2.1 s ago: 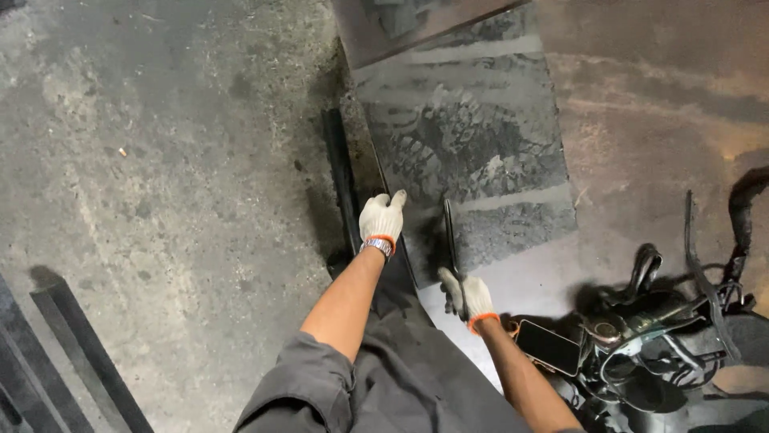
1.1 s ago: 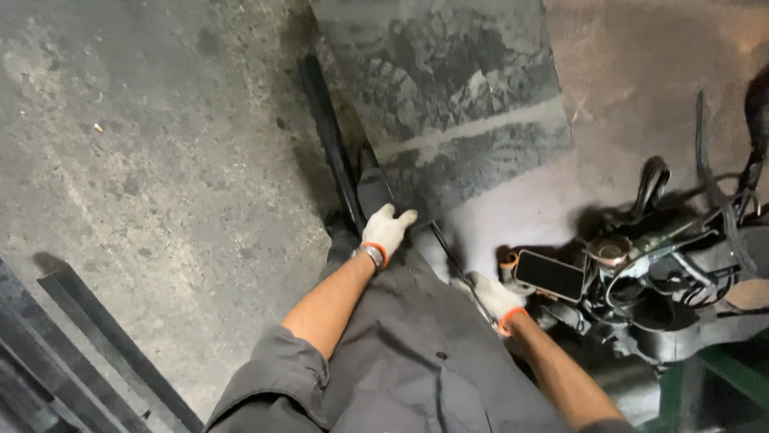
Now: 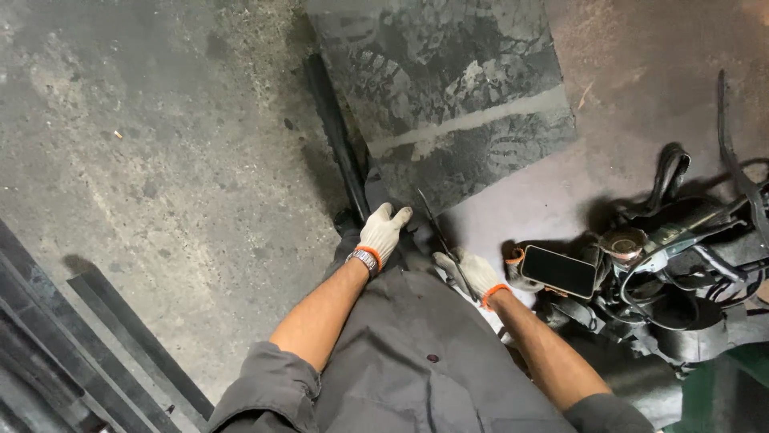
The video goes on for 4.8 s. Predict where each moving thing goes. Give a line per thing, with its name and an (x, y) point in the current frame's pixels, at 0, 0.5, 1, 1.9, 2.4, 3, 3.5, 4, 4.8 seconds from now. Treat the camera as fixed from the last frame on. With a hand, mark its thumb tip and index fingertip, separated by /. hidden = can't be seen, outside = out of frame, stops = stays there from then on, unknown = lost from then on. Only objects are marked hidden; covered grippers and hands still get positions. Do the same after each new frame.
large metal scissors: (445, 243) (436, 237) (440, 238) (426, 214) (425, 174) (421, 196) (412, 154) (406, 163) (412, 131)
dusty dark rubber sheet: (442, 82) (440, 84) (444, 83) (445, 84) (448, 76) (453, 86) (457, 89) (459, 94) (463, 99)
left hand: (408, 209)/(393, 214) (403, 199)/(390, 206) (404, 198)/(393, 207) (395, 180)/(380, 181) (405, 184)/(393, 199) (389, 160)/(377, 163) (392, 162)/(382, 171) (375, 134)/(361, 138) (394, 143)/(386, 155)
right hand: (435, 255)/(449, 273) (433, 256)/(443, 261) (431, 252)/(444, 265) (422, 235)/(435, 236) (429, 210)/(436, 213) (419, 223)/(433, 221) (416, 191)/(426, 194) (405, 197)/(420, 200) (421, 167)/(429, 172)

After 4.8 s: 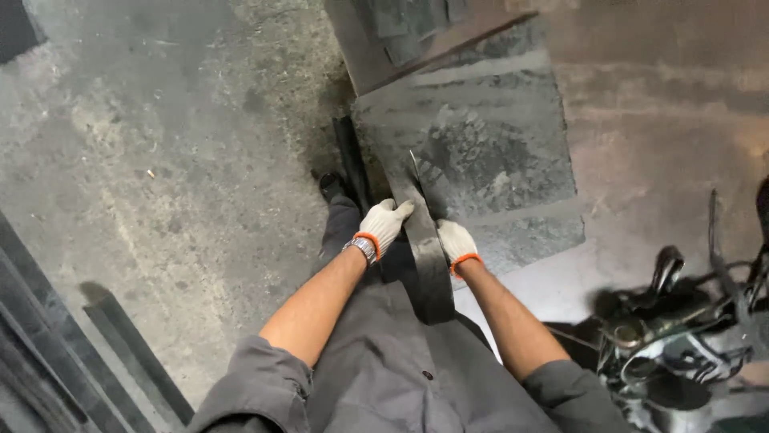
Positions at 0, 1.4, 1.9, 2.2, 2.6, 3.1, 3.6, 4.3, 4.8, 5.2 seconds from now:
large metal scissors: (425, 192) (406, 170) (409, 180) (413, 175) (398, 132) (399, 144) (471, 210) (450, 206) (460, 237) (465, 257)
dusty dark rubber sheet: (475, 171) (478, 173) (478, 175) (479, 169) (478, 159) (489, 169) (489, 169) (474, 163) (460, 159) (460, 156)
long dark rubber strip: (424, 247) (413, 227) (412, 231) (401, 221) (400, 204) (405, 207) outside outside stops
left hand: (412, 201)/(401, 211) (383, 175)/(368, 159) (383, 166)/(358, 143) (382, 162)/(357, 140) (383, 159)/(358, 139) (387, 170)/(379, 163) outside (412, 203)/(398, 198) (415, 207)/(400, 217) (410, 207)/(400, 213)
right hand: (431, 225)/(437, 230) (412, 215)/(421, 217) (421, 216)/(426, 218) (418, 206)/(429, 212) (405, 179)/(420, 187) (412, 181)/(422, 184) (463, 221)/(477, 235) (440, 219)/(442, 240) (448, 248)/(447, 260) (453, 266)/(454, 286)

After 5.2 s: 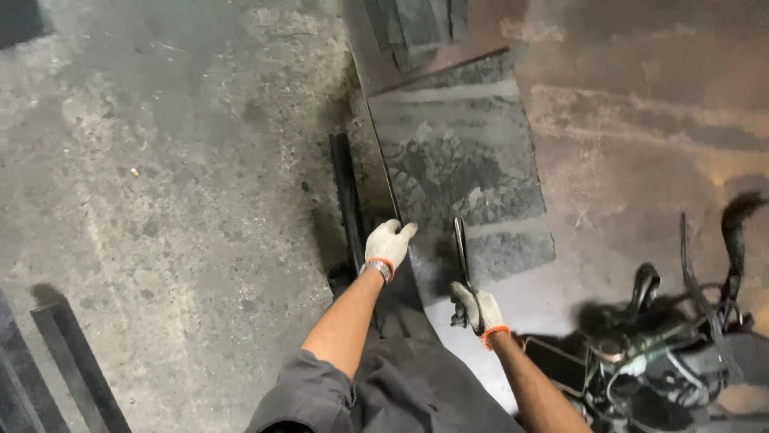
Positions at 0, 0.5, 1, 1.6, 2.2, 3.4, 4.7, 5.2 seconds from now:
large metal scissors: (465, 274) (479, 336) (457, 348) (449, 334) (448, 328) (446, 325) (437, 301) (424, 291)
dusty dark rubber sheet: (460, 178) (449, 167) (443, 171) (444, 186) stops
left hand: (415, 226)/(401, 231) (410, 214)/(398, 216) (409, 239)/(393, 242) (419, 292)/(401, 294) (418, 293)/(398, 299) (417, 288)/(400, 290) (421, 283)/(408, 284) (412, 267)/(382, 241)
right hand: (454, 284)/(454, 302) (467, 345)/(467, 362) (447, 360)/(457, 377) (438, 344)/(447, 358) (439, 338)/(445, 350) (435, 335)/(446, 343) (429, 310)/(433, 320) (421, 310)/(429, 317)

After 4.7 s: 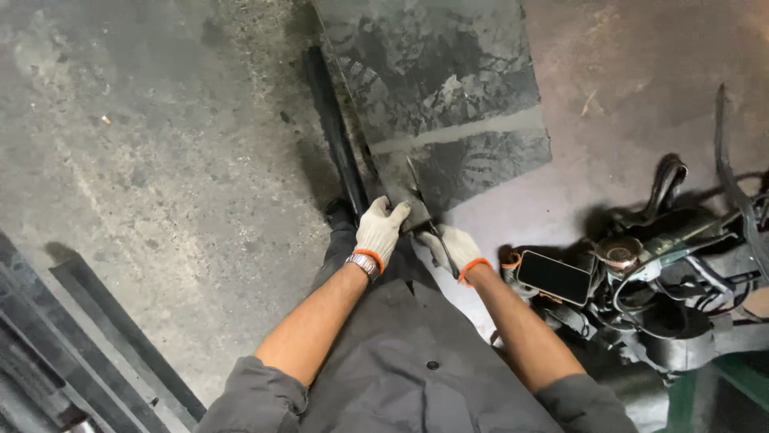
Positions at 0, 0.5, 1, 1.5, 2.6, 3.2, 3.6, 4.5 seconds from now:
large metal scissors: (431, 221) (419, 212) (432, 213) (414, 178) (405, 150) (408, 168) (411, 151) (414, 148)
dusty dark rubber sheet: (435, 82) (430, 79) (438, 80) (434, 81) (436, 84) (444, 96) (445, 87) (459, 92)
left hand: (407, 204)/(398, 206) (396, 187)/(364, 160) (403, 187)/(373, 161) (388, 164)/(361, 142) (392, 171)/(364, 145) (372, 132)/(348, 105) (378, 132)/(358, 108) (375, 116)/(345, 89)
right hand: (420, 232)/(428, 242) (417, 232)/(427, 238) (419, 226)/(430, 242) (420, 208)/(422, 215) (414, 194)/(422, 195) (406, 197)/(419, 199) (421, 185)/(429, 190) (413, 172)/(427, 176)

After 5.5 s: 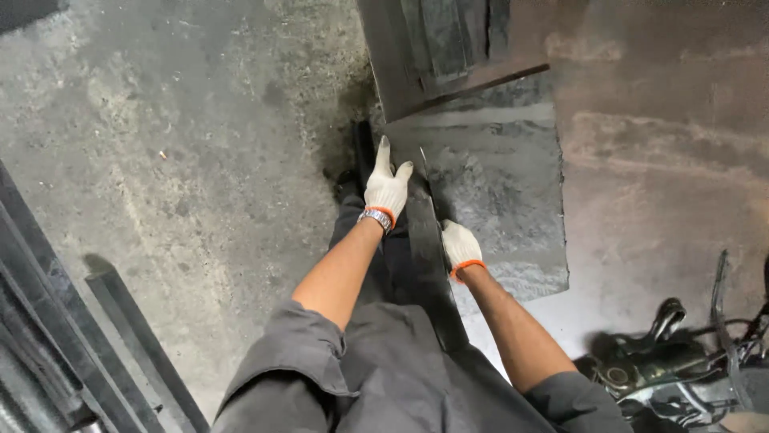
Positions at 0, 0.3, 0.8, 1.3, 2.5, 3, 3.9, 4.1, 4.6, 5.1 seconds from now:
large metal scissors: (434, 198) (432, 203) (431, 181) (426, 172) (494, 253) (487, 268) (488, 334) (487, 341) (459, 329) (453, 316)
dusty dark rubber sheet: (483, 192) (486, 194) (491, 192) (495, 200) (495, 200) (468, 187) (474, 184) (471, 182) (459, 174) (455, 173)
long dark rubber strip: (428, 253) (424, 245) (426, 231) (424, 217) outside outside hidden hidden hidden hidden
left hand: (409, 165)/(383, 138) (411, 166)/(386, 137) (413, 166)/(387, 139) (412, 168)/(389, 140) (419, 73)/(413, 68) (434, 221)/(412, 228) (432, 215)/(420, 225) (432, 231)/(417, 228) (438, 282)/(418, 288) (433, 281)/(414, 289)
right hand: (433, 227)/(443, 232) (428, 228)/(441, 232) (434, 213)/(440, 218) (425, 197)/(434, 204) (477, 255)/(473, 270) (470, 274)/(471, 294) (476, 345)/(479, 360) (476, 353)/(477, 375) (449, 337)/(459, 354) (443, 325)/(450, 336)

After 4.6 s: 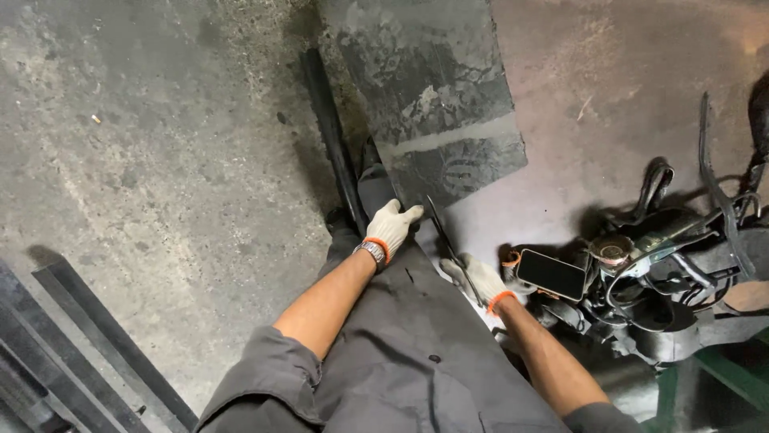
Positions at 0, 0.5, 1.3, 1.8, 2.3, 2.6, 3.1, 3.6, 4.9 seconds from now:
large metal scissors: (452, 253) (443, 241) (430, 233) (436, 230) (423, 215) (426, 212) (426, 192) (416, 187) (408, 164)
left hand: (420, 207)/(402, 219) (416, 208)/(398, 221) (405, 196)/(386, 195) (410, 199)/(399, 199) (398, 174)/(384, 177) (397, 167)/(385, 171) (403, 170)/(389, 173) (391, 150)/(379, 161) (386, 149)/(355, 120)
right hand: (442, 262)/(456, 278) (433, 251)/(444, 262) (428, 255)/(440, 258) (428, 248)/(442, 272) (420, 228)/(431, 231) (422, 229)/(434, 235) (429, 227)/(432, 231) (418, 210)/(427, 213) (408, 194)/(419, 195)

